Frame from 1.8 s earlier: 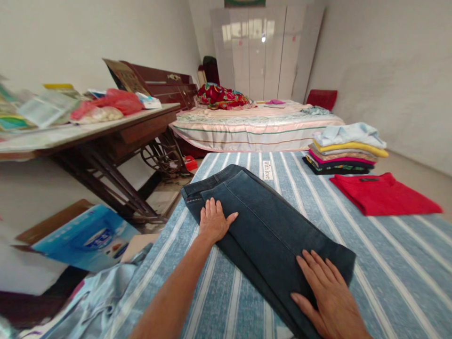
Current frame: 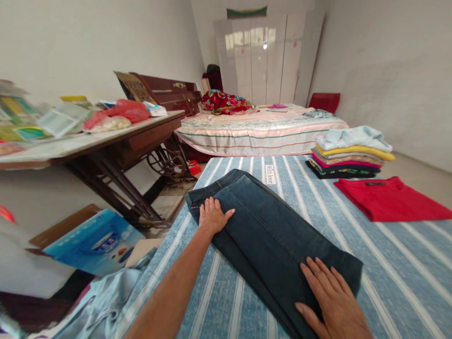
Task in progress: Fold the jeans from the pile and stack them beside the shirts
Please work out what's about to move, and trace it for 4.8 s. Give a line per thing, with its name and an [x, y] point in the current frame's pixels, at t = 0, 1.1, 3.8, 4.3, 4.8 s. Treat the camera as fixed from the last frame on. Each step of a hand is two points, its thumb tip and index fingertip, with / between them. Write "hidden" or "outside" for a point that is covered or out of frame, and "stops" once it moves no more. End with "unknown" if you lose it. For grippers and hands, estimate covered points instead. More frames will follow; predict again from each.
left hand: [233, 209]/[216, 200] [242, 204]/[227, 195] unknown

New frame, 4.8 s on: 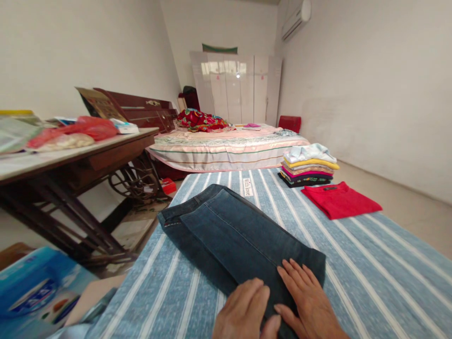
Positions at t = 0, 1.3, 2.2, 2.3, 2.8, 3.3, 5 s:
dark blue jeans: [244, 246] [244, 246] [244, 246] [244, 246] [244, 246] [244, 246] [214, 282]
left hand: [271, 322]/[272, 294] [253, 270]/[240, 242] [245, 244]/[233, 229] [247, 242]/[232, 228] [243, 238]/[228, 222] [227, 232]/[210, 225] [183, 233]/[186, 233]
right hand: [279, 305]/[277, 270] [280, 306]/[279, 273] [253, 319]/[242, 294] [255, 313]/[241, 295] [251, 329]/[242, 294] outside/[243, 298] unknown

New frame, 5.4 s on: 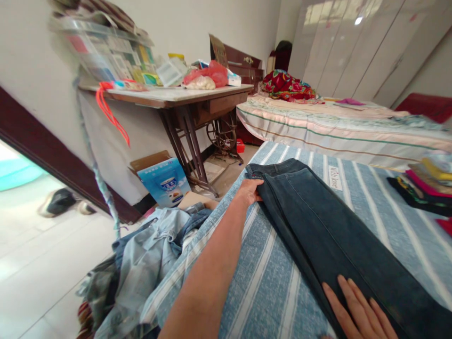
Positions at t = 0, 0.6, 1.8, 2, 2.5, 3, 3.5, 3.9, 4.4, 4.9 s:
dark blue jeans: [331, 250] [328, 240] [320, 231] [321, 231] [319, 231] [320, 231] [320, 233] [323, 236] [323, 232] [323, 230]
left hand: [265, 182]/[264, 181] [268, 187]/[263, 188] [260, 190]/[257, 192] [261, 194]/[259, 195] [257, 192]/[252, 191] [257, 196]/[254, 192] [273, 203]/[272, 201] [281, 197]/[280, 200] [274, 193]/[274, 190] [262, 172]/[271, 184]

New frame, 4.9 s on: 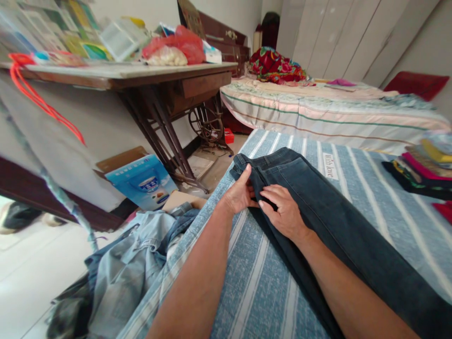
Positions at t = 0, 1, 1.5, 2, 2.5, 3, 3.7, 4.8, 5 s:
left hand: [251, 168]/[263, 182] [256, 170]/[253, 171] [248, 165]/[243, 163] [246, 166]/[241, 161] [243, 166]/[240, 157] [239, 164]/[240, 158] [258, 173]/[255, 164] [264, 181]/[262, 173] [265, 182]/[263, 173]
right hand: [263, 203]/[259, 195] [256, 212]/[254, 199] [255, 212]/[253, 198] [255, 212]/[252, 199] [254, 211]/[252, 199] [254, 210]/[252, 199] [253, 209]/[252, 199] [260, 208]/[260, 192] [260, 207]/[260, 192]

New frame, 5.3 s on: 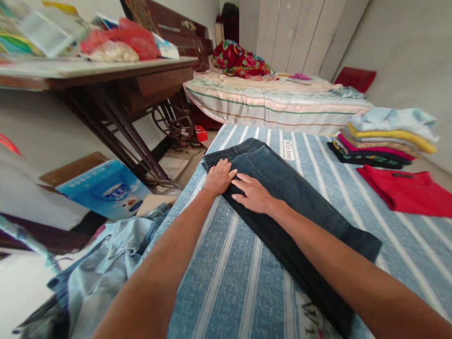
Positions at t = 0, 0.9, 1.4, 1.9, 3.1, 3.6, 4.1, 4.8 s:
dark blue jeans: [282, 215] [282, 215] [282, 215] [282, 215] [267, 200] [265, 202] [262, 200] [263, 198]
left hand: [234, 172]/[231, 165] [234, 168]/[230, 160] [242, 171]/[237, 163] [241, 173]/[237, 164] [257, 133]/[258, 132] [257, 143]/[263, 141] [249, 137]/[253, 135] [248, 138]/[252, 136]
right hand: [233, 197]/[232, 184] [245, 219]/[247, 196] unknown

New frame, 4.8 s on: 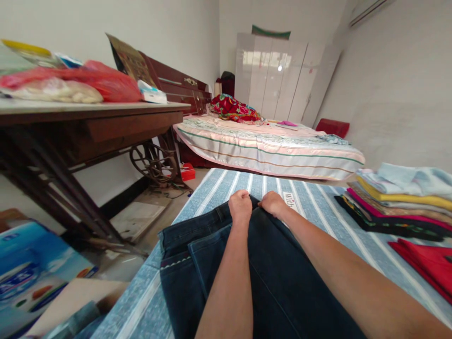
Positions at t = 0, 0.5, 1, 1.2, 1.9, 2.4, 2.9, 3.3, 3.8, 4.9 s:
dark blue jeans: [270, 301] [270, 304] [270, 309] [268, 311] [269, 316] [274, 323] [277, 326] stops
left hand: [245, 196]/[251, 193] [250, 199]/[254, 197] [259, 205]/[261, 205] [262, 206]/[262, 205] [269, 210]/[264, 203] [269, 211]/[263, 201] [269, 209]/[264, 201] [262, 201]/[258, 200] [270, 230]/[268, 219] [244, 249]/[231, 230]
right hand: [257, 203]/[261, 202] [255, 202]/[259, 203] [264, 216]/[269, 220] [266, 213]/[269, 218] [267, 212]/[271, 217] [300, 241]/[296, 228] [287, 329]/[280, 277] [289, 328]/[281, 277] [294, 331]/[283, 279] [292, 337]/[282, 283]

